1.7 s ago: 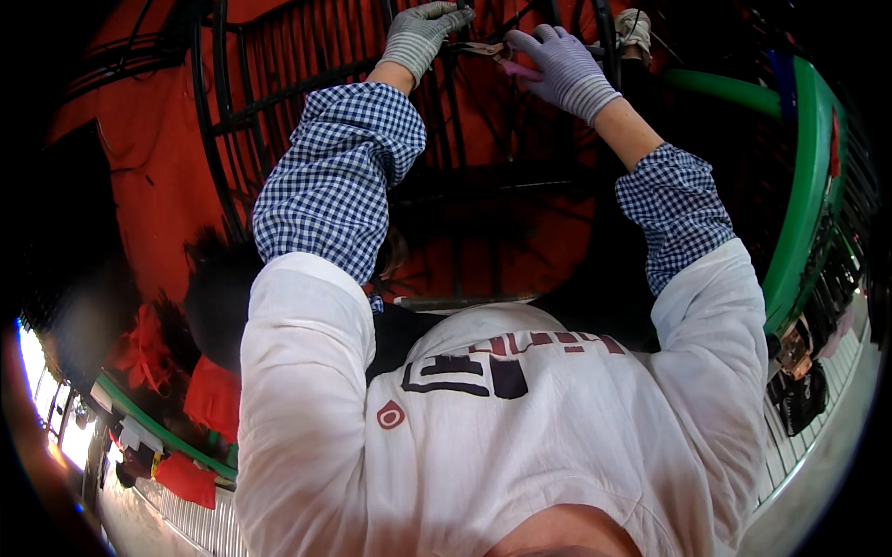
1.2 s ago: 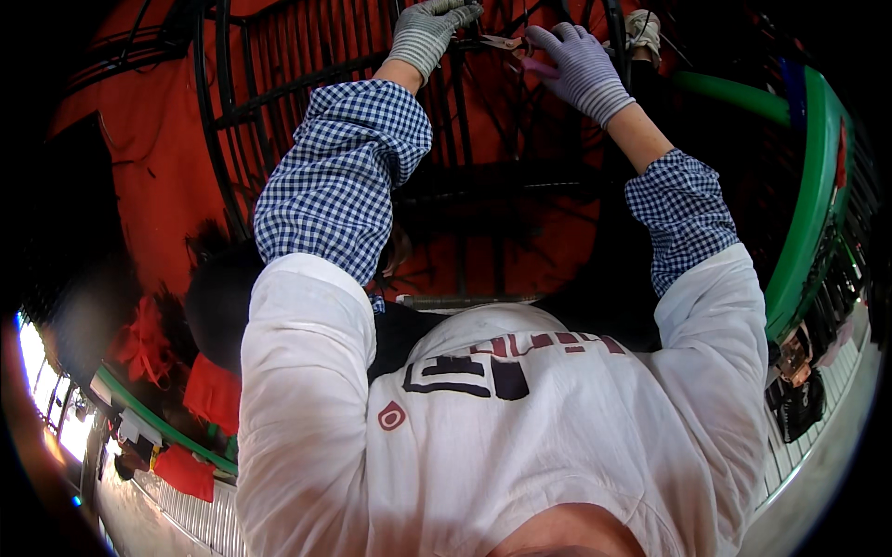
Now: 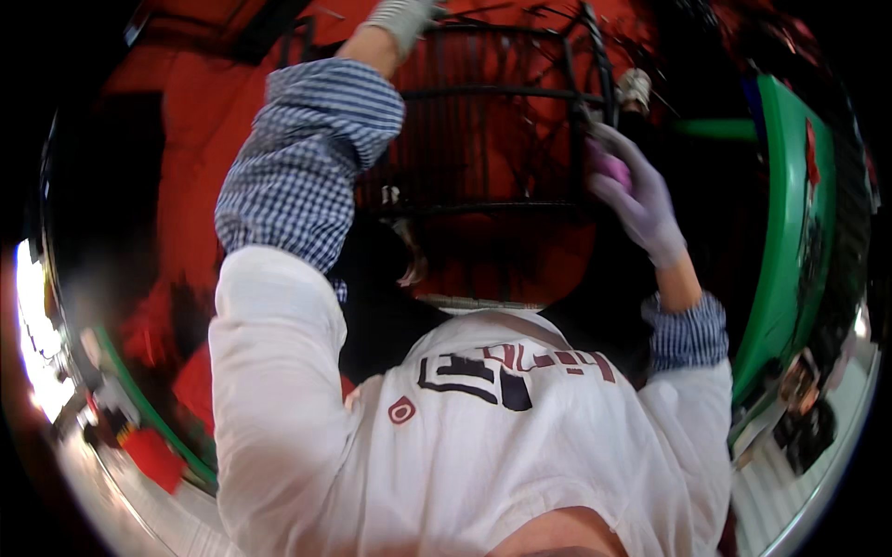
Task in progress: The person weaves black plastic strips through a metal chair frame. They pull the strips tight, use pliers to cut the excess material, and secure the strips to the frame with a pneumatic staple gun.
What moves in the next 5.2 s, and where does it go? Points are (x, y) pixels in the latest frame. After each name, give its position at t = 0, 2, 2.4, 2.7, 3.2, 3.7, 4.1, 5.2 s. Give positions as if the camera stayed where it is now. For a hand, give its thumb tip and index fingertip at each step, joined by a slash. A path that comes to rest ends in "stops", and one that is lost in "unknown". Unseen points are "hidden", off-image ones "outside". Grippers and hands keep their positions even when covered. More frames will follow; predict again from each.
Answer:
black metal chair frame: (460, 118) (479, 150) (483, 151) (485, 152) (454, 143) (425, 151) (421, 154) (481, 99)
pink-handled cutting pliers: (605, 159) (776, 348) stops
left hand: outside (416, 133)/(406, 123) unknown
right hand: (602, 181)/(605, 131) outside unknown

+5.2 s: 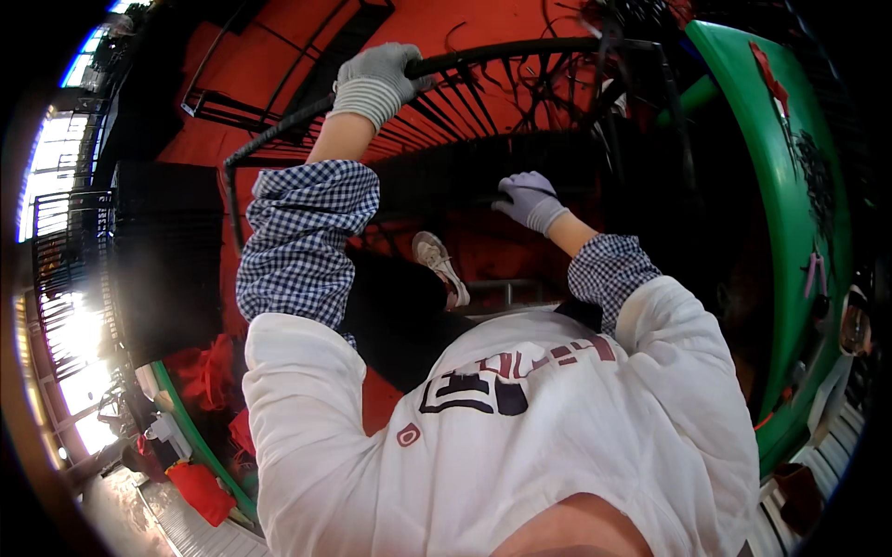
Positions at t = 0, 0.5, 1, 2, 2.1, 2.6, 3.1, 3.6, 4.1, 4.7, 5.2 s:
black metal chair frame: (460, 139) (459, 149) (466, 147) (452, 152) (454, 165) (463, 202) (453, 233) (449, 237) (443, 240) (450, 241) (456, 236)
black plastic strip: hidden (476, 82) (540, 138) (539, 249) (482, 145) (489, 205) (506, 259) (520, 276) (525, 206) (513, 200) (496, 175)
left hand: (432, 77)/(411, 71) (453, 92)/(438, 53) (468, 63)/(466, 50) (455, 97)/(460, 73) (458, 119)/(465, 91) (462, 171)/(462, 141) (477, 224)/(463, 199) (482, 225)/(463, 203) (485, 222)/(460, 201) (480, 223)/(469, 198) (496, 227)/(498, 194)
right hand: (496, 204)/(507, 188) (468, 83)/(481, 70) (564, 163)/(557, 170) (658, 250)/(659, 238) (531, 177)/(539, 142) (492, 216)/(488, 236) (545, 272)/(541, 264) (505, 237)/(487, 231) (477, 189)/(483, 191) (475, 181)/(492, 190) (482, 88)/(494, 109)

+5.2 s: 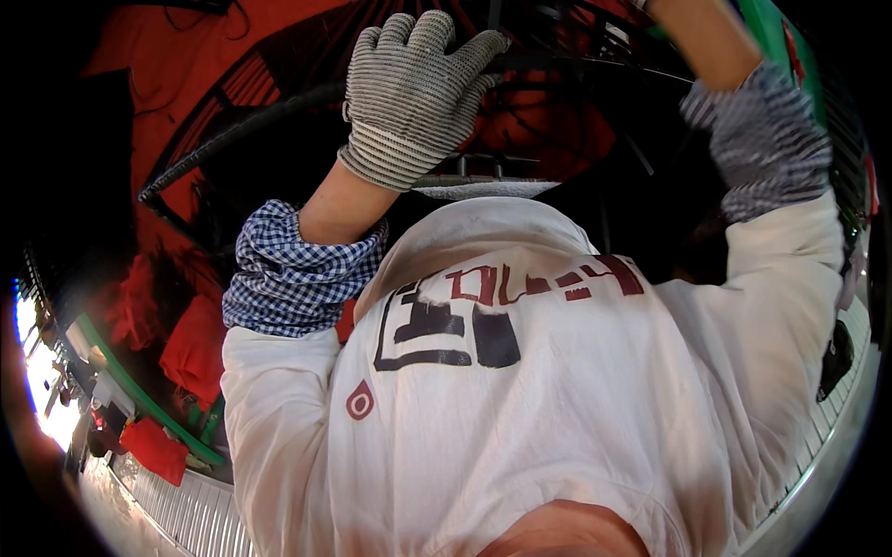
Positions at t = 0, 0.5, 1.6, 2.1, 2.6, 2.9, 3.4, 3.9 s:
black metal chair frame: (432, 81) (433, 82) (435, 81) (417, 90) (409, 83) (410, 84) (405, 80) (404, 76)
black plastic strip: (495, 17) (474, 19) (501, 96) (617, 90) (552, 31) (528, 20) (606, 31) (526, 23)
left hand: (486, 76)/(499, 35) (467, 85)/(468, 49) (485, 81)/(492, 45) (493, 79)/(486, 43) (500, 81)/(497, 42) (492, 83)/(485, 43) (482, 70)/(487, 25) (481, 62)/(477, 22)

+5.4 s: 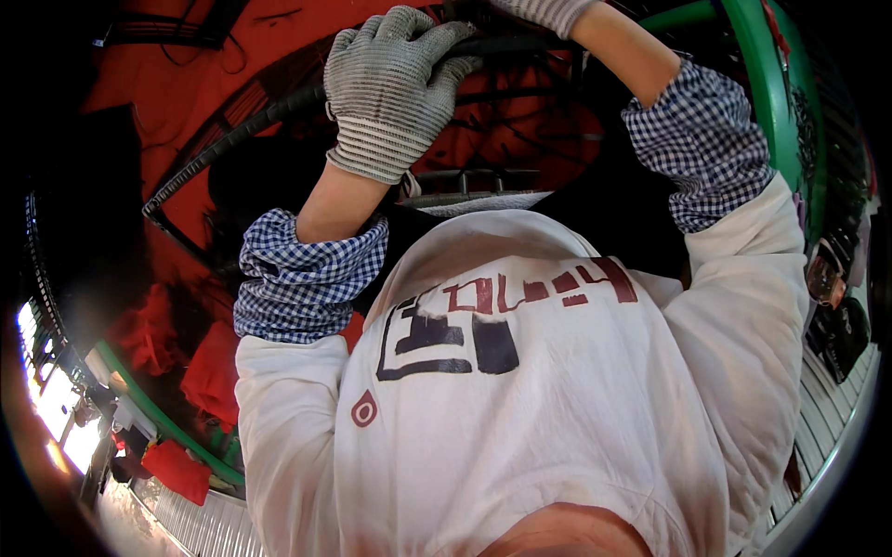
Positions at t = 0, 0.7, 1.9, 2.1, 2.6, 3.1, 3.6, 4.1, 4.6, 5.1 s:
black metal chair frame: (418, 77) (431, 76) (411, 89) (418, 82) (419, 82) (402, 95) (395, 97) (366, 66) (366, 66) (358, 99)
black plastic strip: (481, 21) (457, 102) (450, 62) (415, 59) (399, 57) (427, 63) (387, 83) (371, 122) (418, 59) (408, 42)
left hand: (467, 62)/(455, 30) (460, 61)/(455, 31) (452, 66)/(430, 32) (396, 62)/(374, 31) (385, 77)/(378, 51) (393, 108)/(389, 85) (357, 118)/(356, 97) (336, 131)/(336, 114) (391, 152)/(389, 142) (413, 188)/(411, 179)
right hand: outside (481, 74)/(468, 84) (468, 17)/(472, 19) (461, 9)/(465, 17) (466, 8)/(489, 16) (468, 40)/(483, 45) (414, 58)/(426, 55) (389, 103)/(393, 95) (419, 29)/(405, 28) outside

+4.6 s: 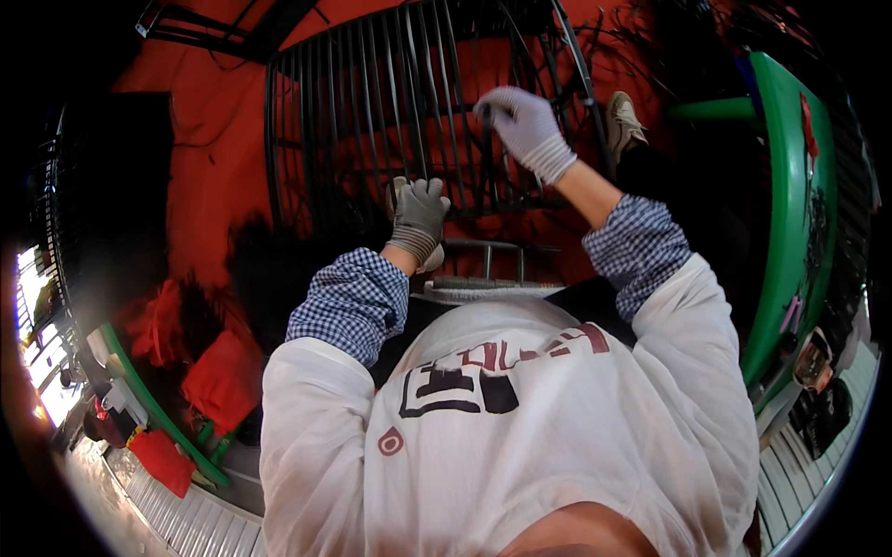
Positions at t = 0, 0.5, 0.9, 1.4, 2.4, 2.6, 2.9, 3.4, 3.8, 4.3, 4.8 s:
black metal chair frame: (425, 118) (409, 146) (419, 139) (434, 138) (434, 125) (455, 73) (473, 26) (461, 122) (471, 187) (482, 174) (486, 174)
black plastic strip: (485, 136) (468, 97) (467, 95) (464, 91) (460, 70) (475, 15) (550, 9) (533, 218) (503, 273) (517, 243) (548, 193)
left hand: (435, 212)/(435, 201) (450, 250)/(448, 239) (460, 263)/(450, 247) (380, 41)/(372, 32) (420, 26)/(422, 16) (436, 5)/outside (452, 11)/outside (446, 167)/(445, 146) (442, 139)/(419, 108) (475, 171)/(467, 127) (479, 178)/(474, 143)
right hand: (492, 105)/(479, 101) outside (460, 8)/(466, 9) (465, 11)/(470, 12) (467, 5)/(480, 8) outside outside (537, 165)/(526, 160) (529, 233)/(520, 228) (538, 215)/(532, 208) (558, 150)/(549, 147)

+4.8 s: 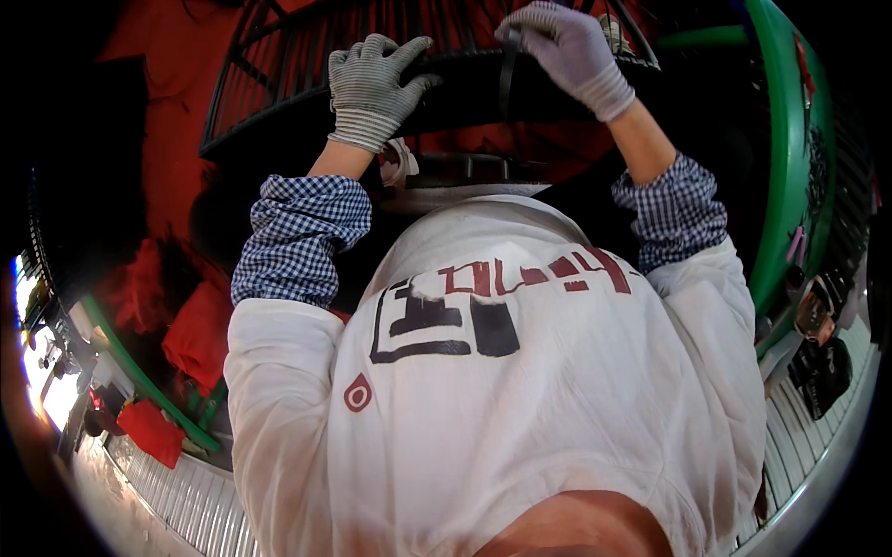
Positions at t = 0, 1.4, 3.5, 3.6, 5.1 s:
black metal chair frame: (439, 70) (421, 86) (405, 87) (405, 87) (400, 81)
black plastic strip: (506, 77) (458, 99) (471, 53) (471, 53) hidden
left hand: (432, 75)/(424, 38) (422, 89)/(420, 62) (403, 89)/(407, 62) (403, 90)/(407, 62) (402, 95)/(403, 68)
right hand: (514, 30)/(503, 27) (477, 52)/(474, 53) (451, 31)/(448, 46) (451, 32)/(448, 47) (442, 35)/(440, 43)

